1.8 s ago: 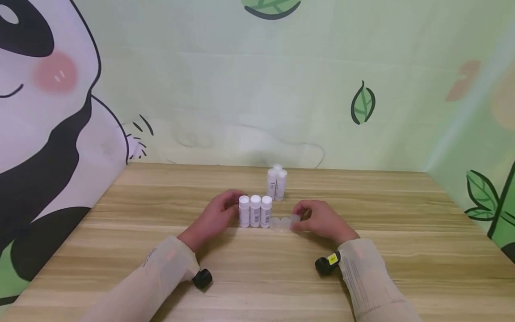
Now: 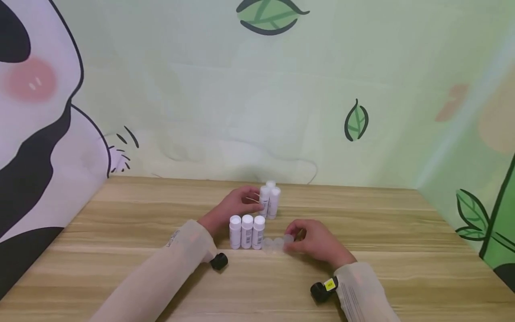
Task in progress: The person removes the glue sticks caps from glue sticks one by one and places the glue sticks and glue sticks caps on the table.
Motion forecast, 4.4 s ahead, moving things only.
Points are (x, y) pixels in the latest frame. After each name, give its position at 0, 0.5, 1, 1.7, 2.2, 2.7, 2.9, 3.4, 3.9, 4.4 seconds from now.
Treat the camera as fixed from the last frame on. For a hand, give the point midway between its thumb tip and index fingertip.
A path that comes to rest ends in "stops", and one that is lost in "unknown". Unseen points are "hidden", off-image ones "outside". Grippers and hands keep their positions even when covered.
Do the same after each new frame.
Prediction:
white glue stick: (264, 201) (264, 202) (264, 201) (258, 196) (250, 190) (246, 186) (246, 187) (251, 197) (254, 212) (259, 222)
translucent glue stick cap: (265, 190) (265, 190) (265, 190) (259, 185) (250, 176) (246, 173) (245, 172) (252, 182) (255, 196) (261, 205)
left hand: (261, 197) (261, 197) (261, 197) (256, 193) (248, 187) (244, 184) (244, 184) (249, 194) (252, 206) (256, 215)
right hand: (280, 236) (280, 236) (280, 237) (279, 230) (280, 215) (275, 208) (273, 207) (268, 203) (261, 205) (255, 209)

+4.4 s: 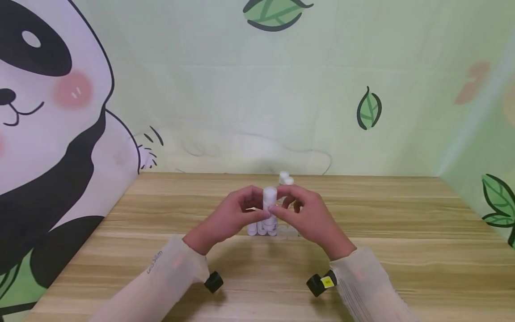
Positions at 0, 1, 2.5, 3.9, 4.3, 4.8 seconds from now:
white glue stick: (270, 209) (271, 218) (272, 220) (270, 222) (256, 220) (238, 218)
translucent glue stick cap: (270, 193) (272, 202) (272, 204) (281, 196) (292, 197) (301, 201)
left hand: (268, 203) (270, 210) (270, 213) (269, 214) (256, 212) (238, 211)
right hand: (266, 198) (265, 201) (266, 202) (274, 195) (283, 193) (292, 197)

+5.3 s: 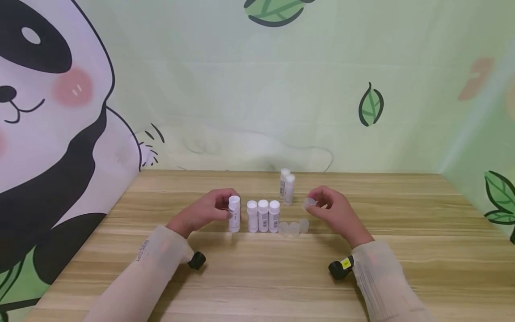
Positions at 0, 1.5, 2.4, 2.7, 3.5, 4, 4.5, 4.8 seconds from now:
white glue stick: (234, 214) (253, 202) stops
translucent glue stick cap: (310, 204) (303, 217) stops
left hand: (236, 206) (252, 201) (257, 190) (264, 186) (277, 180) (282, 182) (281, 182) (279, 180)
right hand: (299, 199) (298, 212) stops

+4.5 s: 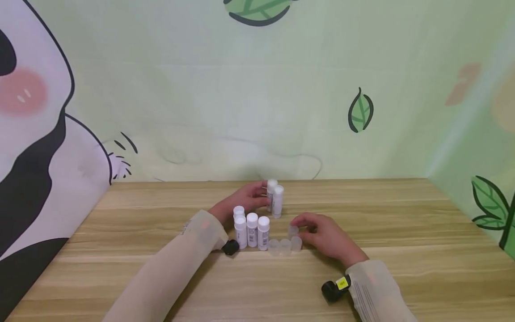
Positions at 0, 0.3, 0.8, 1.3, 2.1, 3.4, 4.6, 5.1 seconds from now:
white glue stick: (271, 195) (268, 194) (254, 189) (241, 181) (256, 212) (265, 230) (218, 217) (222, 223)
translucent glue stick cap: (272, 183) (269, 181) (254, 175) (239, 166) (257, 192) (270, 197) (296, 204) (309, 228)
left hand: (269, 191) (266, 190) (253, 184) (240, 176) (256, 207) (264, 218) (219, 209) (223, 214)
right hand: (288, 225) (290, 224) (289, 210) (276, 198) (259, 196) (262, 196) (285, 199) (297, 222)

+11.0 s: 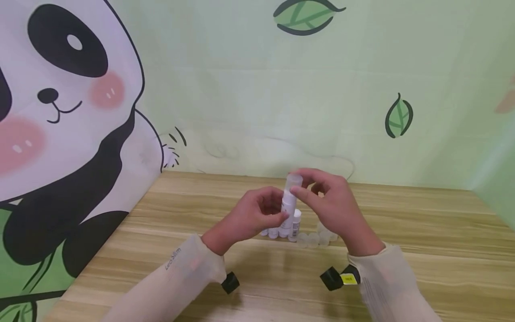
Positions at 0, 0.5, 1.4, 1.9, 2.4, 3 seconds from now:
white glue stick: (287, 210) (276, 197) (255, 188) (260, 199) stops
translucent glue stick cap: (294, 182) (305, 179) (333, 219) (332, 243) (326, 248) (326, 247)
left hand: (285, 205) (275, 193) (254, 185) (259, 196) (259, 203) (259, 204)
right hand: (285, 181) (296, 177) (321, 214) (324, 238) (317, 243) (317, 242)

